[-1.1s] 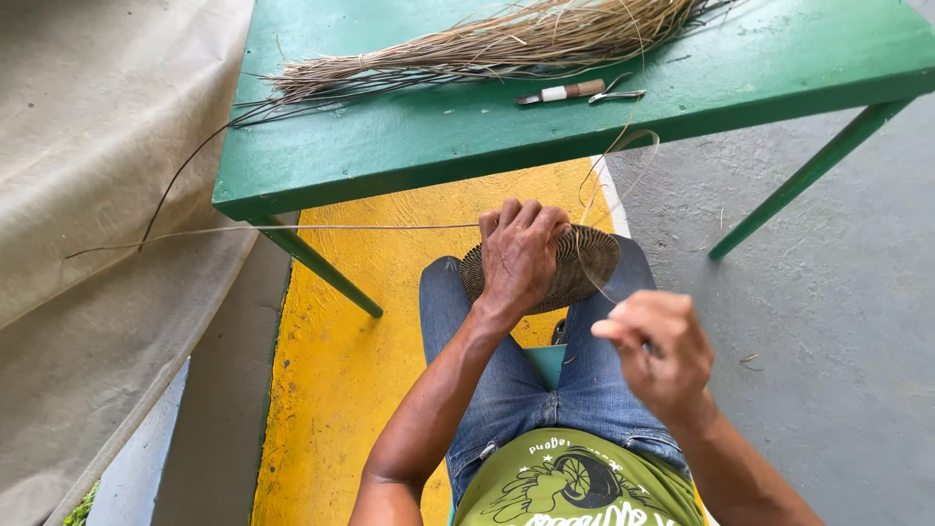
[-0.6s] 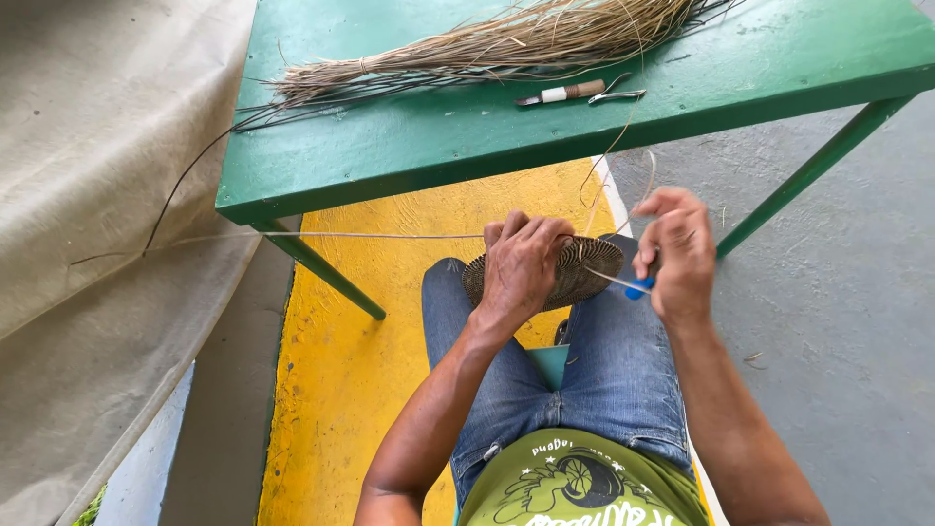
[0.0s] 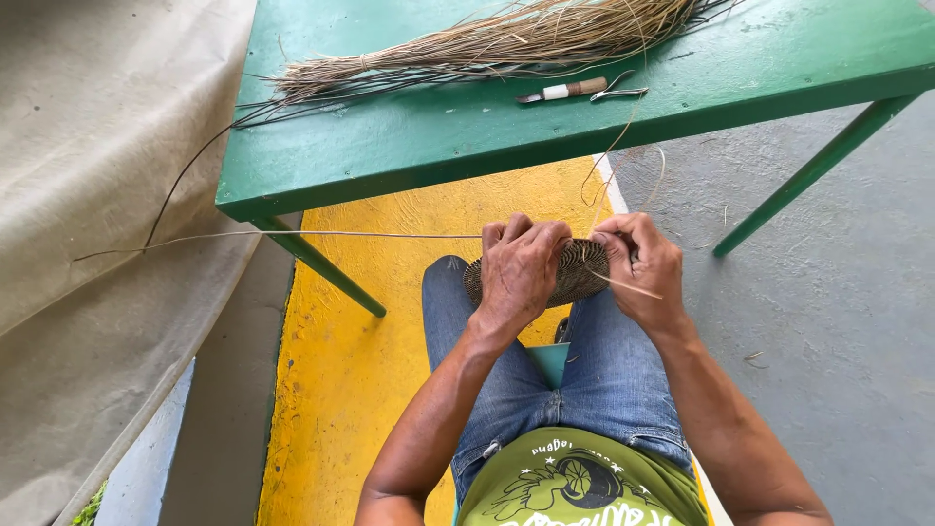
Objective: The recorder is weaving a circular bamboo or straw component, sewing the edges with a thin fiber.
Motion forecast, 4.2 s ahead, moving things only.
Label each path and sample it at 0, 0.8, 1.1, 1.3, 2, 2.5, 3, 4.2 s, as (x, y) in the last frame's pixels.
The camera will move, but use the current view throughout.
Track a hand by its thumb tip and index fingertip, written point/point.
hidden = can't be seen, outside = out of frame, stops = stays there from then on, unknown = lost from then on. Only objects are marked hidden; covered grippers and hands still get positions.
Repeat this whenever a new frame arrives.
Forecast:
thin pale sewing fiber: (628, 286) (627, 271) (602, 271) (609, 272) (591, 346) (684, 296) (682, 292) (679, 306)
blue-handled awl: hidden hidden (650, 310) (664, 298) (738, 301) (647, 278) hidden hidden
left hand: (569, 243)/(567, 237) (569, 246)/(592, 222) (567, 238)/(594, 221) (571, 238)/(596, 224) (566, 238)/(570, 222) (559, 262)/(555, 252) (548, 270)/(571, 248) (558, 267)/(552, 258)
right hand: (600, 232)/(606, 230) (575, 260)/(585, 246) (611, 272)/(613, 269) (630, 263)/(638, 258) (836, 237)/(813, 219) (644, 207)/(646, 207) (631, 217)/(636, 211) (599, 241)/(598, 236)

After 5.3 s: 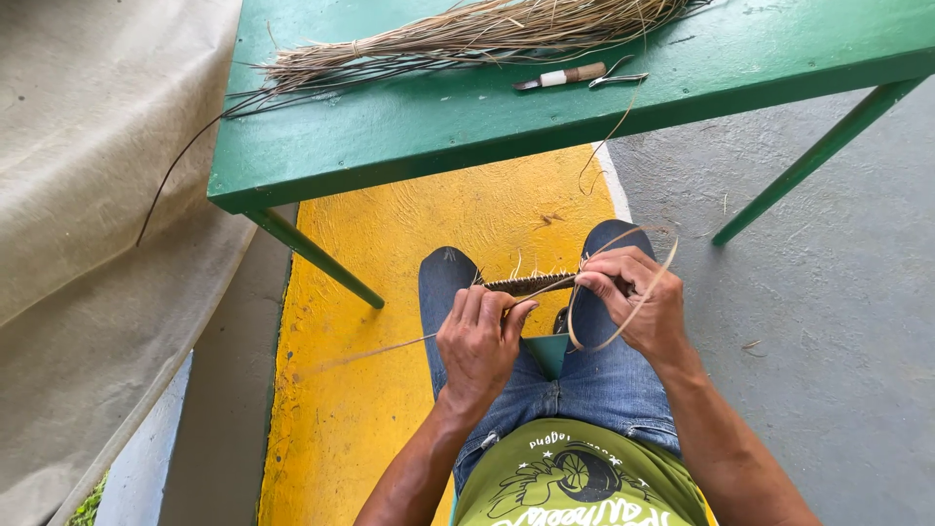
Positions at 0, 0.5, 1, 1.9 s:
round woven straw disc: (529, 286) (531, 300) (534, 298) (543, 268)
thin pale sewing fiber: (647, 295) (643, 350) (630, 339) (637, 209)
left hand: (534, 304)/(509, 307) (544, 321)/(506, 314) (525, 312)/(506, 295) (545, 241)/(544, 232)
right hand: (582, 276)/(588, 267) (583, 312)/(583, 301) (586, 310)/(586, 300) (579, 256)/(585, 239)

